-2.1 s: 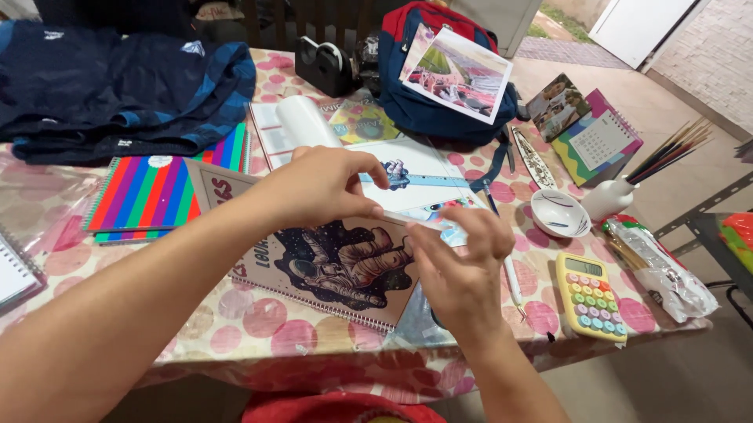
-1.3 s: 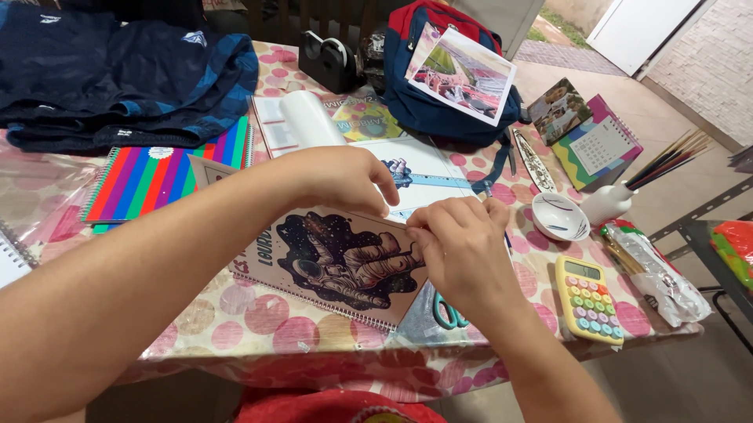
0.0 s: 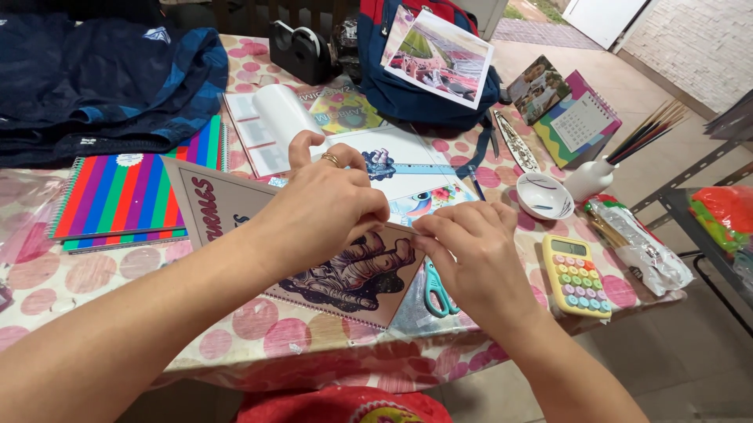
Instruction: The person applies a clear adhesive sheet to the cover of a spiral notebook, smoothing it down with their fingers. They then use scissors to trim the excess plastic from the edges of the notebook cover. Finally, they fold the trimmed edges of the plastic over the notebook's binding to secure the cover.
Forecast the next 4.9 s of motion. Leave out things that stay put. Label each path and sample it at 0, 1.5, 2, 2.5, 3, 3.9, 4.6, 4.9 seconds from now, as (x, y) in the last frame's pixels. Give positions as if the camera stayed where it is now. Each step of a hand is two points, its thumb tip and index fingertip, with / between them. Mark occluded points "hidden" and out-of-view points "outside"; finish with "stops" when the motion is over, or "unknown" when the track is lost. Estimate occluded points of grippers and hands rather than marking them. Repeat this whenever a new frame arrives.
left hand: (380, 225)/(374, 222) (410, 240)/(421, 236) (412, 244)/(416, 235) (414, 243)/(420, 235) (429, 247)/(426, 238) (426, 247)/(415, 237) (417, 248)/(440, 247) (428, 242)/(416, 241)
right hand: (417, 236)/(420, 227) (449, 242)/(453, 228) (442, 237)/(469, 242) (446, 235)/(467, 240) (448, 236)/(474, 250) (425, 239)/(445, 231) (425, 246)/(430, 232) (412, 249)/(418, 234)

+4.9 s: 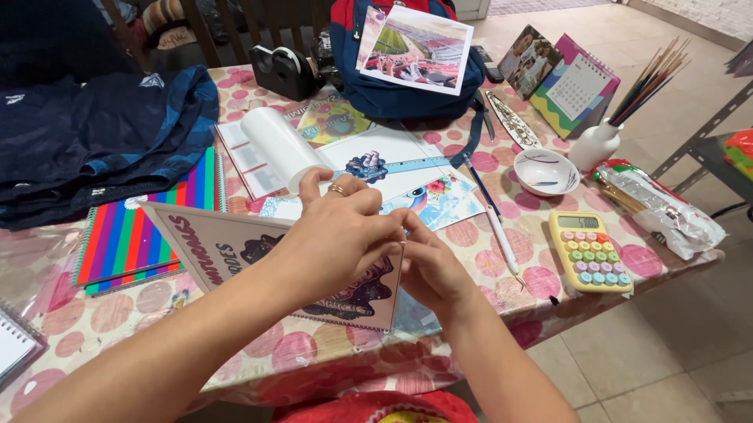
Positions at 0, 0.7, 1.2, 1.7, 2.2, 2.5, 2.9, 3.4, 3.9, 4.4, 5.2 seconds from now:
spiral notebook with astronaut cover: (286, 264) (288, 262) (287, 265) (287, 260) (286, 264) (310, 291) (286, 330) (288, 329) (311, 291) (289, 291) (280, 294)
left hand: (397, 240)/(388, 241) (393, 234)/(371, 232) (286, 233)/(284, 207) (288, 238)/(286, 204) (291, 238)/(288, 205) (245, 322)/(271, 299) (187, 415)/(241, 397) outside/(245, 383) (321, 272)/(315, 237) (323, 242)/(315, 231) (313, 237)/(303, 230)
right hand: (389, 248)/(393, 233) (406, 241)/(397, 234) (391, 240)/(399, 213) (391, 243)/(401, 217) (386, 255)/(399, 219) (380, 359)/(391, 328) outside outside (429, 253)/(428, 236) (349, 252)/(334, 247) (340, 239)/(336, 232)

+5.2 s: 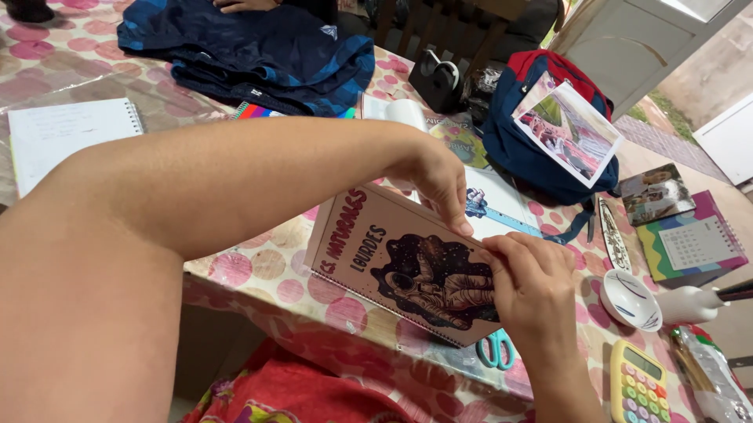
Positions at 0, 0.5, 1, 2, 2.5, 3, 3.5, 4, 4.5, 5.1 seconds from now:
spiral notebook with astronaut cover: (406, 264) (411, 254) (421, 248) (415, 240) (394, 249) (394, 254) (380, 248) (326, 271) (286, 250) (284, 237)
teal-handled scissors: (494, 344) (494, 344) (495, 339) (531, 297) (509, 310) (486, 323) (468, 322) (460, 299) (414, 309) (371, 307)
left hand: (469, 236)/(451, 225) (333, 212)/(330, 150) (345, 216)/(341, 211) (335, 218)/(333, 207) (337, 178)/(327, 182) (331, 347)/(307, 297) (339, 343)/(321, 304) (246, 293)/(257, 261) (226, 202)/(253, 187) (309, 328)/(321, 297)
right hand: (487, 251)/(487, 244) (490, 251)/(502, 232) (496, 337)/(508, 343) (486, 299)/(506, 294) unknown

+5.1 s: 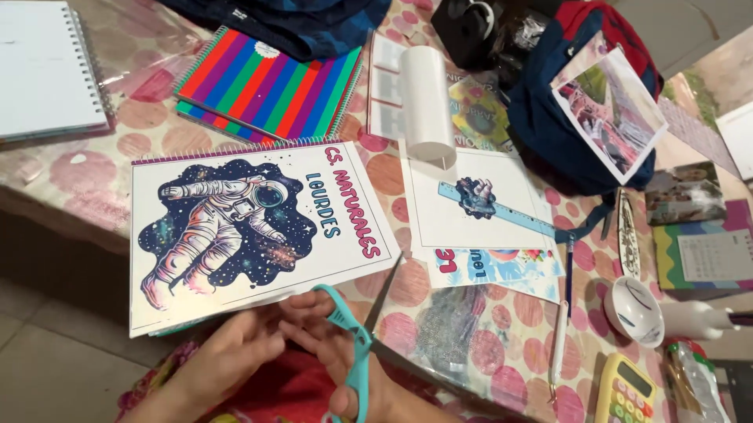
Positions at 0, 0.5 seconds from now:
teal-handled scissors: (360, 338) (464, 350)
left hand: (283, 338)/(302, 294) (292, 283)/(302, 265)
right hand: (344, 406)/(314, 316) (460, 365)/(426, 354)

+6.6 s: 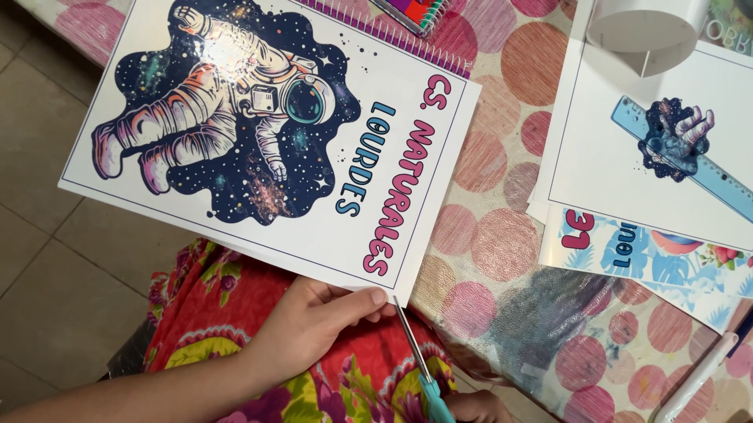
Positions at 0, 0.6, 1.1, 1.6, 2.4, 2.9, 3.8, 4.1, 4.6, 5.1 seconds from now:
spiral notebook with astronaut cover: (271, 129) (272, 130) (250, 132) (87, 156) outside outside outside outside outside outside
left hand: (383, 299)/(393, 295) (383, 297)/(395, 289) (384, 331)/(380, 326) (404, 241)/(471, 154) outside unknown

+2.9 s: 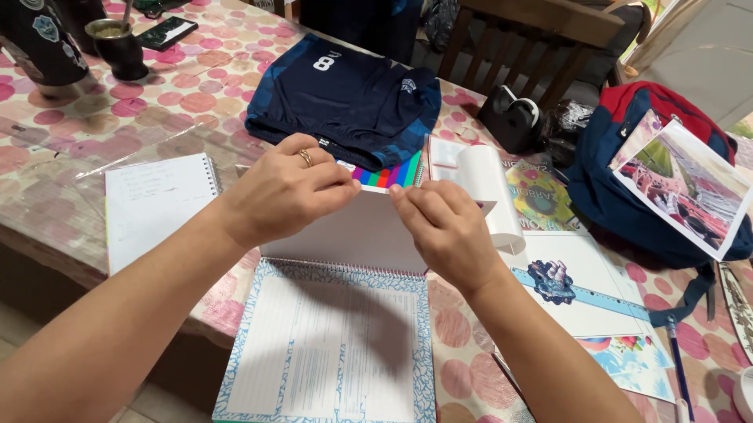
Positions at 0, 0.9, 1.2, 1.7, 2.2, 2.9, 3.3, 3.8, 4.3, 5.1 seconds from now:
spiral notebook with astronaut cover: (339, 282) (337, 283) (335, 284) (333, 284) (332, 283) (326, 285) (327, 282) stops
left hand: (348, 177)/(347, 192) (353, 190)/(347, 198) (317, 148)/(323, 152) (329, 184)/(332, 183) (328, 184)/(327, 182) (316, 171)/(285, 176) (317, 168)/(300, 171) (284, 152)/(231, 163) (253, 177)/(281, 164) (240, 165)/(253, 154)
right hand: (402, 199)/(393, 197) (366, 182)/(359, 180) (367, 187)/(359, 180) (365, 192)/(360, 187) (343, 183)/(341, 178) (341, 180)/(342, 178) (323, 175)/(323, 170) stops

